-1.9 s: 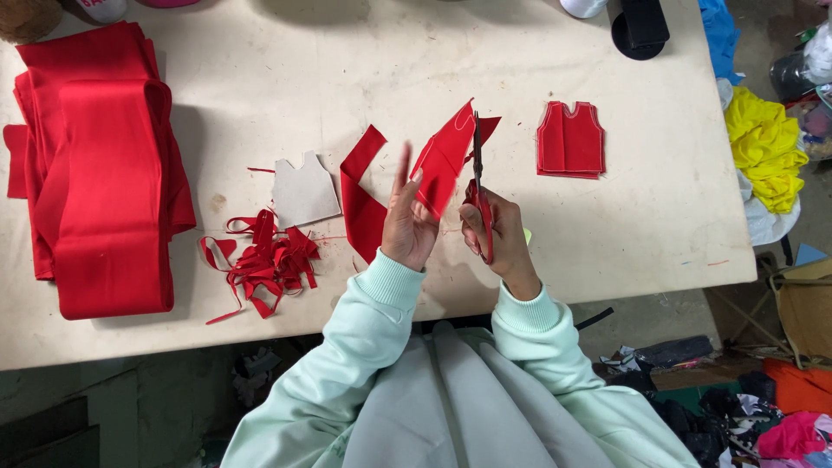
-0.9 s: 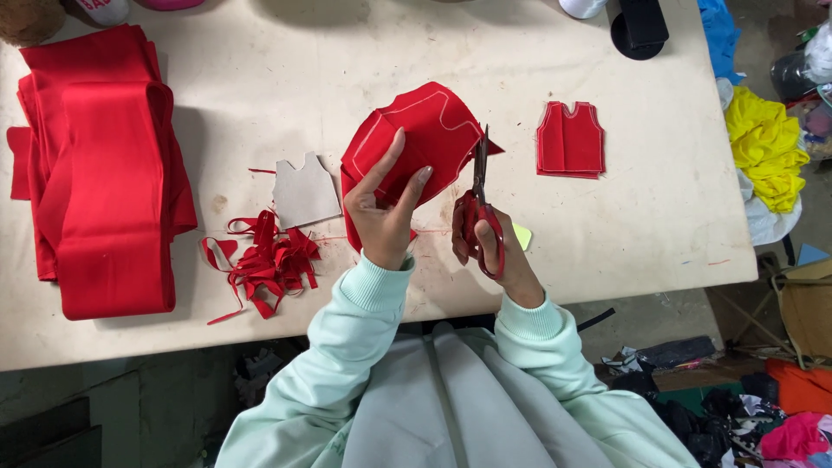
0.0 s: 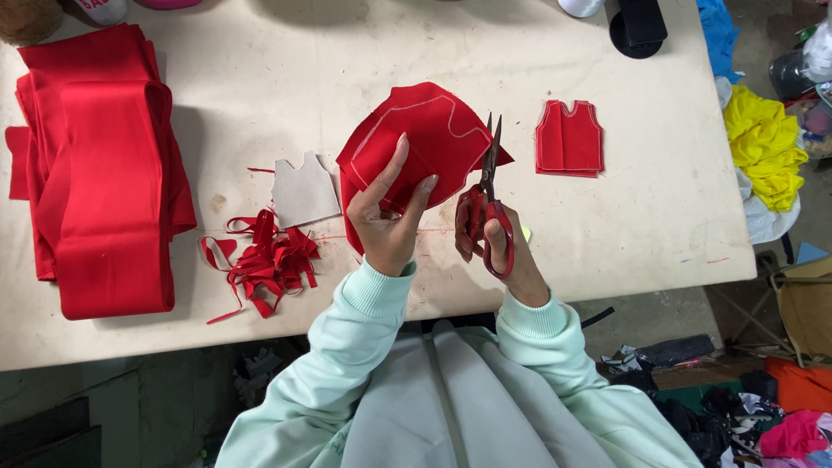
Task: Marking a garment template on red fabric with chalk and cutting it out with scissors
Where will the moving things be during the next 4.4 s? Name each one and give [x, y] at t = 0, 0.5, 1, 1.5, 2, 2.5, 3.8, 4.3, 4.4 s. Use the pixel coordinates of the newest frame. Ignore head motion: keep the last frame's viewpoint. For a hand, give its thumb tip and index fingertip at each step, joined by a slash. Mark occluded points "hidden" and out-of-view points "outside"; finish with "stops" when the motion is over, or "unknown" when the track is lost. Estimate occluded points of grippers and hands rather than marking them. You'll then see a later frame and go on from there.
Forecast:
red-handled scissors: [487, 195] [488, 197] [490, 203] [489, 207] [490, 207] [492, 204] [454, 201] [455, 214] [454, 214]
red fabric piece with chalk outline: [416, 144] [408, 139] [402, 132] [399, 127] [399, 128] [407, 133] [422, 138] [414, 129] [413, 128]
left hand: [437, 178]/[402, 142] [421, 178]/[393, 142] [419, 173]/[389, 127] [416, 173]/[389, 124] [414, 171]/[389, 122] [421, 181]/[400, 128] [408, 154]/[394, 127] [430, 166]/[395, 121] [431, 166]/[397, 121]
right hand: [490, 223]/[455, 227] [491, 230]/[462, 236] [490, 237]/[468, 243] [490, 240]/[472, 249] [485, 236]/[479, 253] [496, 238]/[469, 243] [444, 210]/[443, 232] [438, 235]/[443, 245] [438, 238]/[444, 247]

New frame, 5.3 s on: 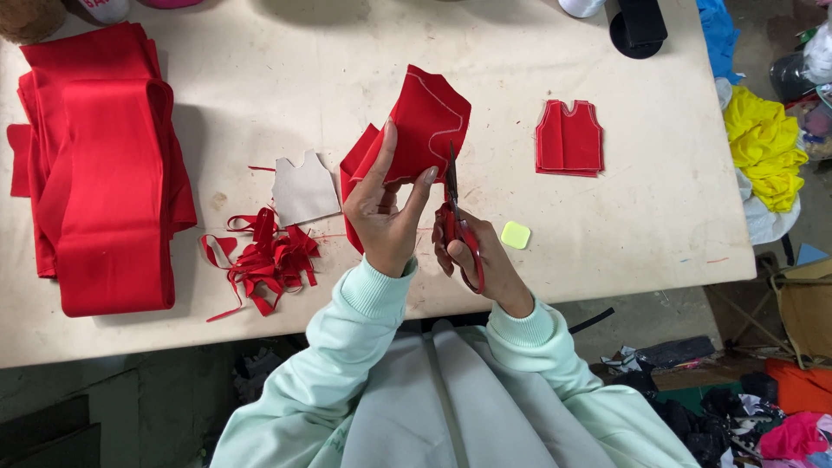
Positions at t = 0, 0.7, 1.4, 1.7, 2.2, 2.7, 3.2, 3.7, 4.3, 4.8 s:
left hand: [435, 171]/[391, 130] [438, 170]/[381, 136] [434, 172]/[375, 140] [436, 168]/[375, 136] [437, 170]/[383, 132] [440, 167]/[382, 129] [438, 168]/[381, 130] [436, 172]/[384, 135] [430, 169]/[383, 123] [427, 172]/[397, 111]
right hand: [446, 243]/[433, 241] [440, 247]/[427, 239] [435, 245]/[430, 246] [434, 243]/[431, 250] [445, 243]/[433, 240] [442, 247]/[432, 237] [442, 246]/[431, 237] [444, 245]/[433, 235] [447, 248]/[445, 250] [456, 255]/[458, 256]

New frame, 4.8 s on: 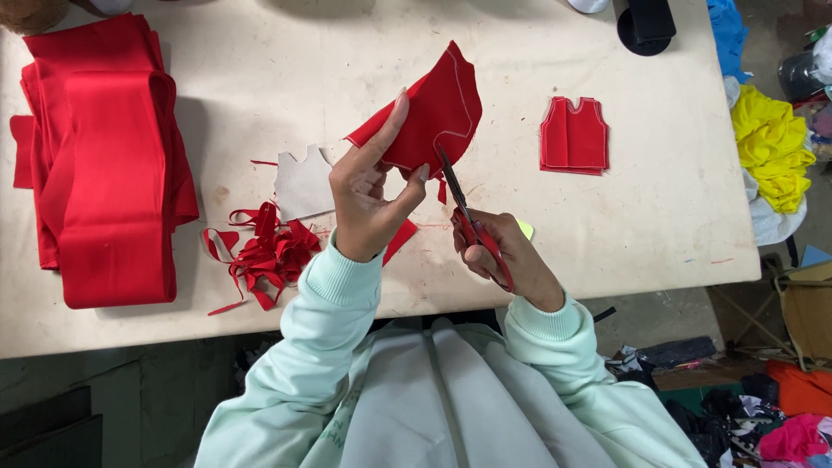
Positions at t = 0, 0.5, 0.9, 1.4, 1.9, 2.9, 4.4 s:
left hand: [431, 168]/[401, 105] [432, 170]/[408, 102] [436, 179]/[418, 109] [432, 176]/[417, 107] [434, 181]/[420, 114] [441, 181]/[425, 113] [437, 166]/[409, 116]

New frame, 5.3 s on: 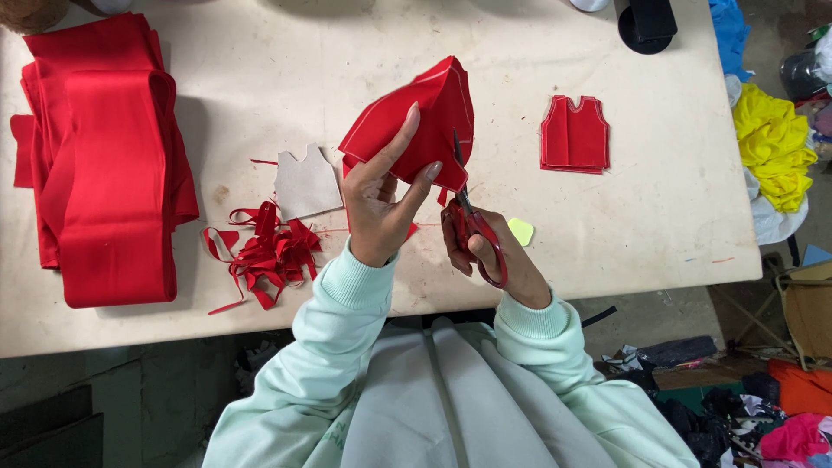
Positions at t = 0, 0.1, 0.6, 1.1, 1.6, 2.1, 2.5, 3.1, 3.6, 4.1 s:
red-handled scissors: [465, 208] [466, 208] [465, 207] [470, 204] [468, 213] [475, 220] stops
red fabric piece with chalk outline: [417, 127] [417, 128] [414, 125] [424, 132] [434, 147] [426, 172] [419, 193] [413, 199] [414, 190] [409, 196]
left hand: [441, 166]/[414, 115] [440, 165]/[410, 113] [442, 166]/[403, 113] [436, 179]/[392, 135] [388, 146]/[321, 72] [429, 162]/[375, 71] [431, 168]/[379, 72] [430, 170]/[373, 67] [421, 160]/[387, 82] [420, 184]/[432, 132]
right hand: [468, 241]/[448, 249] [468, 241]/[449, 249] [466, 239]/[442, 248] [474, 231]/[449, 246] [479, 246]/[466, 250] [486, 248]/[481, 260] [491, 251]/[473, 262] [484, 254]/[476, 260] [483, 249]/[473, 256] [481, 256]/[469, 261]

